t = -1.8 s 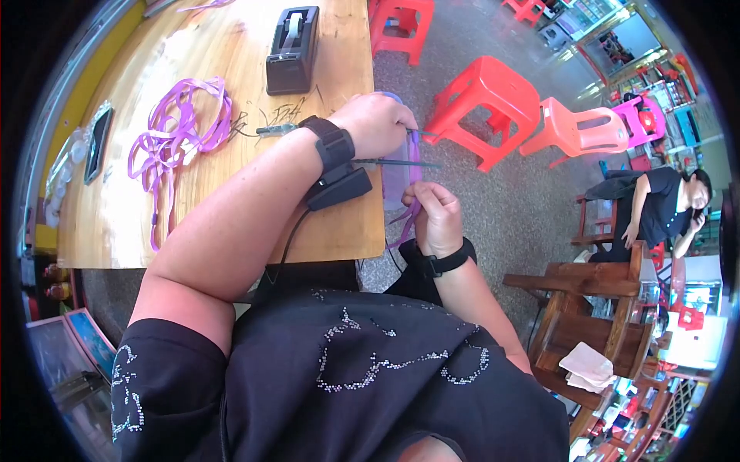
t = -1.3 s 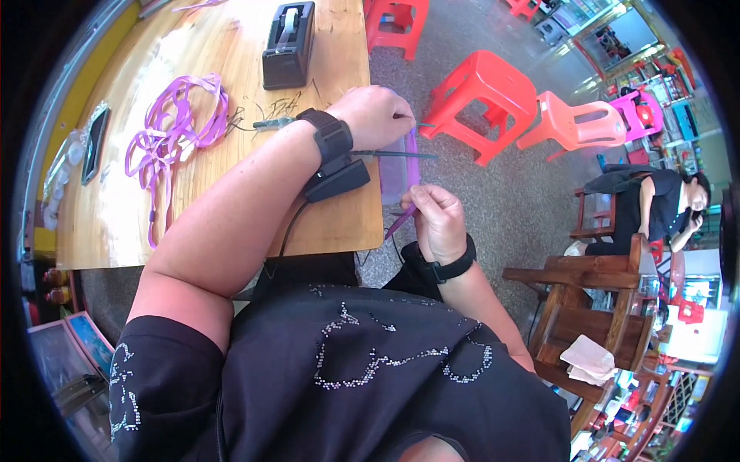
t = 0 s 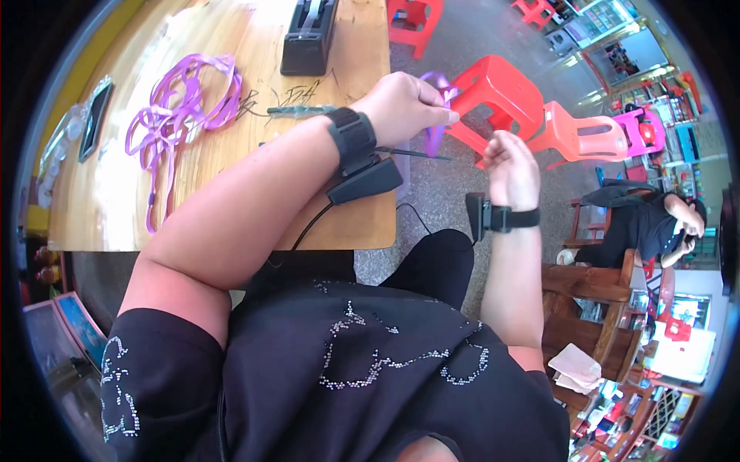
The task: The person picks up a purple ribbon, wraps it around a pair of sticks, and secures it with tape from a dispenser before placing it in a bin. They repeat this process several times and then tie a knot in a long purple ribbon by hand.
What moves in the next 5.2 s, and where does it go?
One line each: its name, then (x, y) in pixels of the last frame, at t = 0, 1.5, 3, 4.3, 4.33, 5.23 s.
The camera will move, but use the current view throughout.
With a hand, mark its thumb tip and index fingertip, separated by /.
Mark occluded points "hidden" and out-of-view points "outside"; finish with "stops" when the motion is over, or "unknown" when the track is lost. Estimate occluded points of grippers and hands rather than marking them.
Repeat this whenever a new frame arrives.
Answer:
purple ribbon: (437, 110) (427, 141) (427, 145) (447, 124) (447, 124) (430, 141)
left hand: (451, 120)/(438, 122) (415, 117)/(421, 118) (415, 119)/(421, 119) (452, 112)/(450, 112) (452, 111)/(451, 111) (414, 121)/(424, 120)
right hand: (506, 134)/(498, 130) (438, 116)/(428, 112) (425, 158)/(410, 164) (444, 142)/(441, 139) (440, 140)/(437, 137) (437, 112)/(426, 117)

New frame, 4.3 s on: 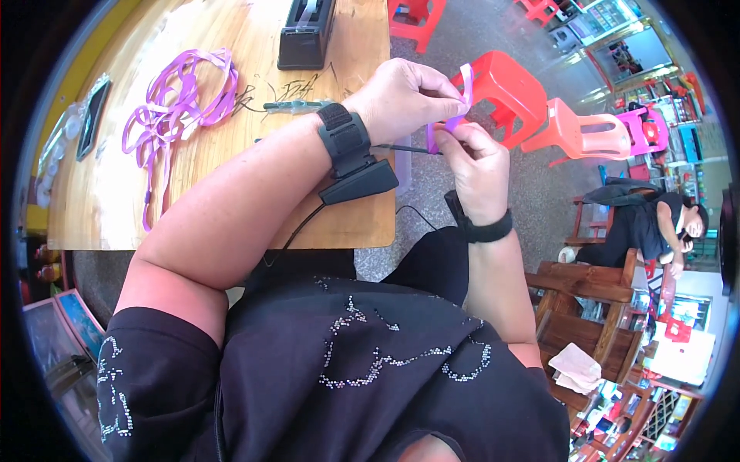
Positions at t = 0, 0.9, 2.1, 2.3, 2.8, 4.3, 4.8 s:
purple ribbon: (451, 120) (433, 137) (431, 137) (432, 138) (429, 137) hidden hidden
left hand: (457, 107)/(455, 108) (417, 116)/(428, 116) (417, 114)/(426, 115) (417, 114)/(426, 114) (418, 150)/(415, 149) (451, 193)/(457, 178) (450, 197)/(458, 181)
right hand: (444, 136)/(441, 134) (440, 108)/(430, 112) (425, 160)/(422, 160) (426, 164)/(424, 166) (432, 165)/(428, 169) (317, 10)/(320, 16) (316, 57)/(322, 60)

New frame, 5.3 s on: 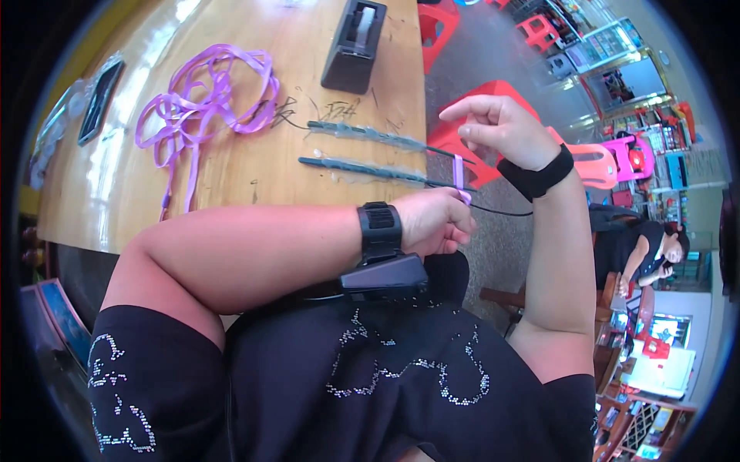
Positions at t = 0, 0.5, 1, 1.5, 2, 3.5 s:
piece of clear tape: (444, 125) (453, 167) hidden hidden hidden hidden
left hand: (471, 227)/(471, 208) (467, 228)/(468, 203) (468, 229)/(471, 206) (470, 225)/(474, 207) (469, 225)/(473, 210) (463, 276)/(484, 274)
right hand: (460, 131)/(451, 126) (456, 166)/(456, 153) (491, 158)/(470, 177) (467, 160)/(450, 173) (465, 173)/(453, 173) (433, 209)/(425, 209)

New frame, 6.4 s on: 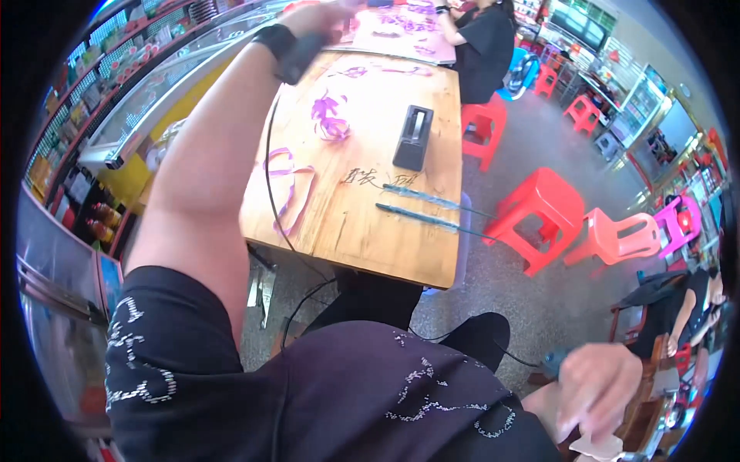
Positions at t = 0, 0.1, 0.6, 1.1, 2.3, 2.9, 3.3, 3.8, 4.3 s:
tangled bunch of purple ribbons: (331, 115) (320, 120) (362, 180) (359, 208) (369, 192) (387, 203) (363, 193) (374, 208) (376, 214)
left hand: outside outside (481, 271)/(475, 266) (370, 197)/(372, 185) (309, 138)/(298, 144) (382, 203)/(386, 193) (417, 225)/(416, 223) (445, 263)/(444, 260) (441, 269)/(443, 268)
right hand: (599, 443)/(582, 433) (596, 413)/(582, 390) (480, 276)/(475, 263) (497, 287)/(492, 286) (534, 297)/(530, 298) (528, 298)/(530, 293) (497, 292)/(499, 278) (457, 271)/(457, 265) (457, 272)/(458, 271)

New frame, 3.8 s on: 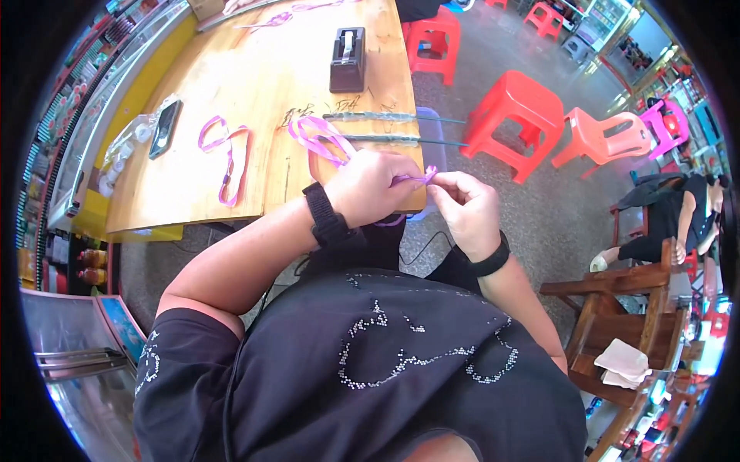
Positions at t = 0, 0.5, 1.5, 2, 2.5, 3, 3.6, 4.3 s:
tangled bunch of purple ribbons: (327, 143) (331, 148) (333, 144) (333, 141) (337, 146) (330, 146) (341, 144) (309, 98)
purple ribbon: hidden hidden hidden hidden hidden hidden (440, 185) (429, 158)
left hand: (415, 184)/(414, 181) (412, 191)/(416, 189) (408, 192)/(411, 191) (411, 156)/(410, 162) (406, 172)/(400, 179) (416, 172)/(419, 155) (416, 161)/(418, 163) (301, 38)/(310, 40)
right hand: (433, 191)/(432, 184) (432, 192)/(433, 190) (438, 194)/(432, 196) (440, 185)/(439, 182) (460, 175)/(460, 181) (459, 176)/(454, 179) (463, 179)/(458, 180) (489, 189)/(481, 192)

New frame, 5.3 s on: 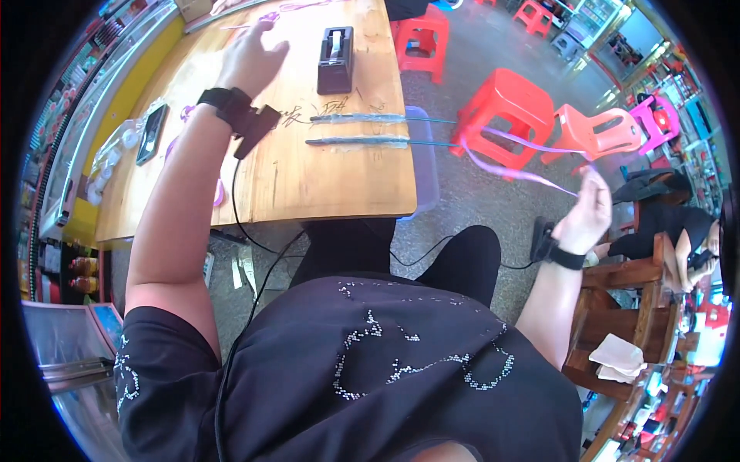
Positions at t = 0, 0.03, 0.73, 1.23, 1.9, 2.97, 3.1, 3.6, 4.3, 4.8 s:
purple ribbon: (520, 162) (523, 160) (451, 147) (446, 147) (436, 138) (447, 160) (447, 160) (469, 161) (442, 109) (443, 136)
left hand: (277, 44)/(263, 28) (294, 42)/(282, 24) (433, 115)/(437, 105) (431, 121)/(434, 119) (426, 119)/(438, 116) (428, 120)/(439, 119) (428, 121)/(439, 119) (450, 149)/(450, 145) (438, 77)/(449, 92) (432, 109)/(433, 110)
right hand: (584, 176)/(581, 167) (596, 177)/(594, 167) (463, 125)/(464, 127) (458, 138)/(449, 139) (434, 146)/(428, 143) (450, 166)/(446, 177) (452, 165)/(447, 175) (494, 108)/(476, 111) (441, 120)/(439, 119) (436, 112)/(438, 114)

